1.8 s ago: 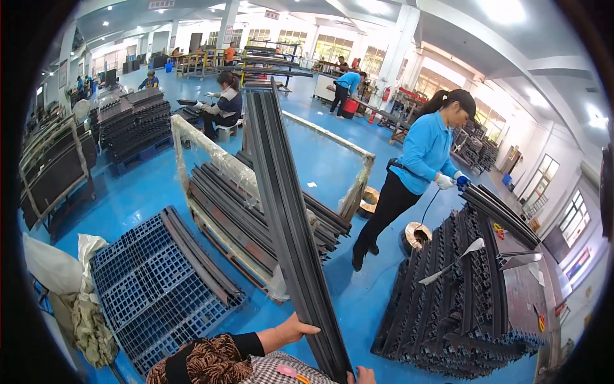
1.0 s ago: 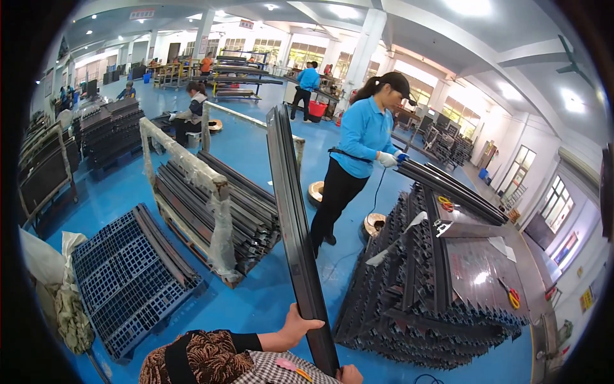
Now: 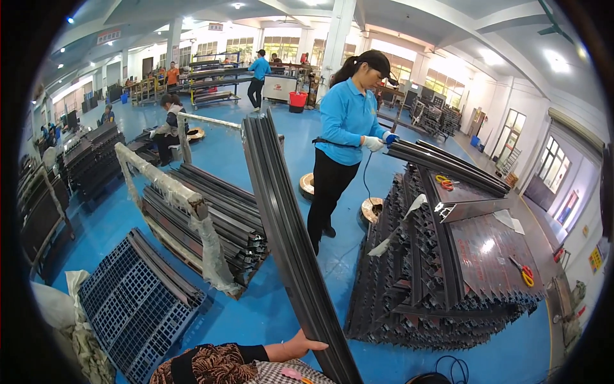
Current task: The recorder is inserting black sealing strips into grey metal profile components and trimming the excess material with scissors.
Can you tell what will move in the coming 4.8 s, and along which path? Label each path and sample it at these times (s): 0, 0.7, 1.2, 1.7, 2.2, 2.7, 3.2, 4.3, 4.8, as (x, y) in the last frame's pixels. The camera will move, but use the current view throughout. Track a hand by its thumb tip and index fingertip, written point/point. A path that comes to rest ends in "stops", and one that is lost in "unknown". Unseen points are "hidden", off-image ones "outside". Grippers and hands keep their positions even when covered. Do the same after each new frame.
grey metal profile bundle: (291, 248) (295, 242) (316, 244) (321, 241) (307, 242) (296, 250) (284, 230) (257, 256) (236, 244)
red and yellow scissors: (523, 272) (523, 272) (523, 272) (523, 272) (523, 272) (523, 272) (523, 272) (523, 272) (533, 284)
black rubber sealing strip: (451, 365) (451, 365) (440, 362) (440, 362) (444, 363) (451, 373) (392, 360) (389, 367) (378, 367)
left hand: (325, 344)/(327, 322) (325, 339)/(326, 316) (338, 347)/(330, 328) (343, 352)/(341, 333) (338, 359)/(344, 336) (327, 345)/(333, 327) (266, 194)/(272, 196) (256, 166)/(255, 173) (227, 167)/(228, 173)
right hand: (349, 373)/(354, 370) (345, 369)/(349, 367) (345, 338)/(350, 335) (348, 333)/(349, 333) (347, 334)/(348, 335) (342, 337)/(351, 332) (443, 359)/(445, 356) (537, 286)/(534, 283) (541, 293)/(539, 285)

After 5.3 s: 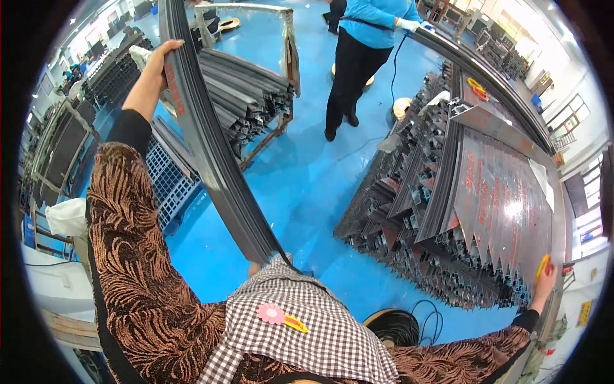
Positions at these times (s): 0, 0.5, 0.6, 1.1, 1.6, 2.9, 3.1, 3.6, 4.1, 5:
grey metal profile bundle: (194, 106) (200, 119) (199, 120) (198, 135) (206, 128) (113, 147) (116, 153) (144, 156) (159, 159) (162, 159)
red and yellow scissors: (545, 261) (350, 282) (338, 279) (304, 275) (335, 280) (292, 218) (255, 225) (211, 208) (204, 205) (202, 215)
black rubber sealing strip: (305, 274) (301, 269) (297, 267) (286, 270) (306, 237) stops
left hand: (180, 43)/(184, 49) (176, 36)/(181, 41) (172, 39)/(176, 42) (169, 50)/(173, 52) (183, 49)/(191, 55) (108, 148)/(111, 148) (122, 158)/(125, 159) (154, 164)/(157, 167) (169, 168)/(167, 171) (172, 186)/(171, 189)
right hand: (542, 267)/(552, 254) (361, 294)/(354, 275) (346, 287)/(340, 270) (313, 280)/(305, 267) (343, 288)/(337, 275) (300, 236)/(299, 225) (268, 235)/(269, 224) (232, 220)/(236, 215) (218, 223)/(223, 221) (210, 235)/(215, 234)

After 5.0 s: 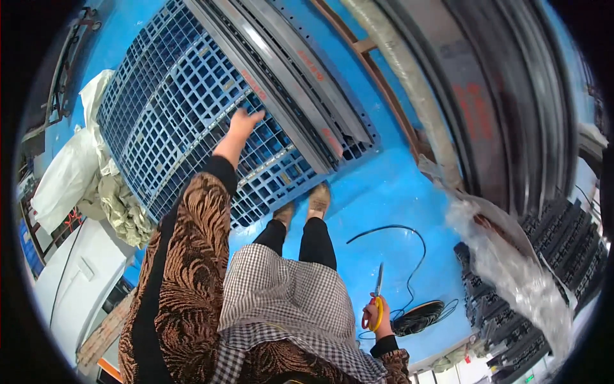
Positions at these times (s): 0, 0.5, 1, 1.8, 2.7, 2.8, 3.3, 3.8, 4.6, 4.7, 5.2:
red and yellow scissors: (376, 299) (338, 350) (349, 350) (374, 349) (386, 356) (408, 366) outside (516, 374) stops
black rubber sealing strip: (423, 248) (423, 248) (423, 248) (397, 273) (444, 325) (482, 327) (451, 347) (472, 354) (461, 351) (464, 349) (459, 350)
left hand: (262, 126)/(256, 129) (273, 245)/(269, 242) (316, 288)/(310, 281) (414, 297)/(416, 288) (450, 378)/(451, 375) outside (462, 378)/(464, 378) outside outside stops
right hand: (369, 308)/(371, 296) (325, 351)/(329, 344) (345, 348)/(347, 345) (373, 347)/(372, 345) (387, 353)/(387, 351) (407, 363)/(408, 362) outside outside (455, 374)/(456, 374) stops

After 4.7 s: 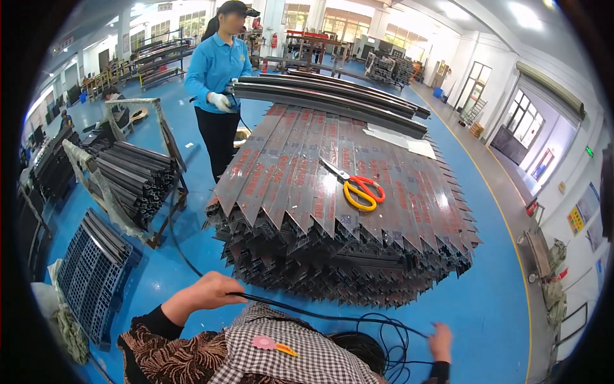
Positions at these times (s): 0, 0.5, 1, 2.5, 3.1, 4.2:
black rubber sealing strip: (326, 316) (313, 322) (329, 320) (233, 201) (220, 184) (195, 192)
left hand: (243, 300)/(240, 295) (267, 311)/(258, 305) (293, 317)/(286, 311) (235, 221)/(232, 218) (216, 219)/(215, 218) (207, 235)/(203, 234)
right hand: (430, 336)/(433, 325) (359, 337)/(363, 337) (343, 338)/(341, 336) (245, 219)/(250, 219) (238, 202)/(243, 193) (215, 210)/(224, 204)

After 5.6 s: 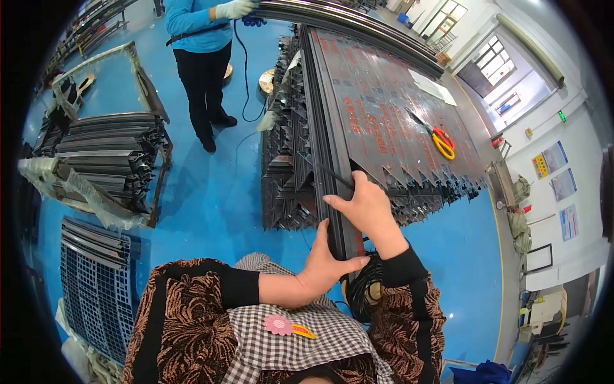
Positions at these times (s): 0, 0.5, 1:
black rubber sealing strip: (336, 178) (353, 236) (385, 294)
grey metal profile bundle: (330, 149) (345, 198) (358, 229)
left hand: (362, 260)/(334, 221) (332, 214)/(331, 213) (347, 210)/(359, 212)
right hand: (338, 196)/(357, 193) (355, 257)/(368, 251) (385, 309)/(396, 297)

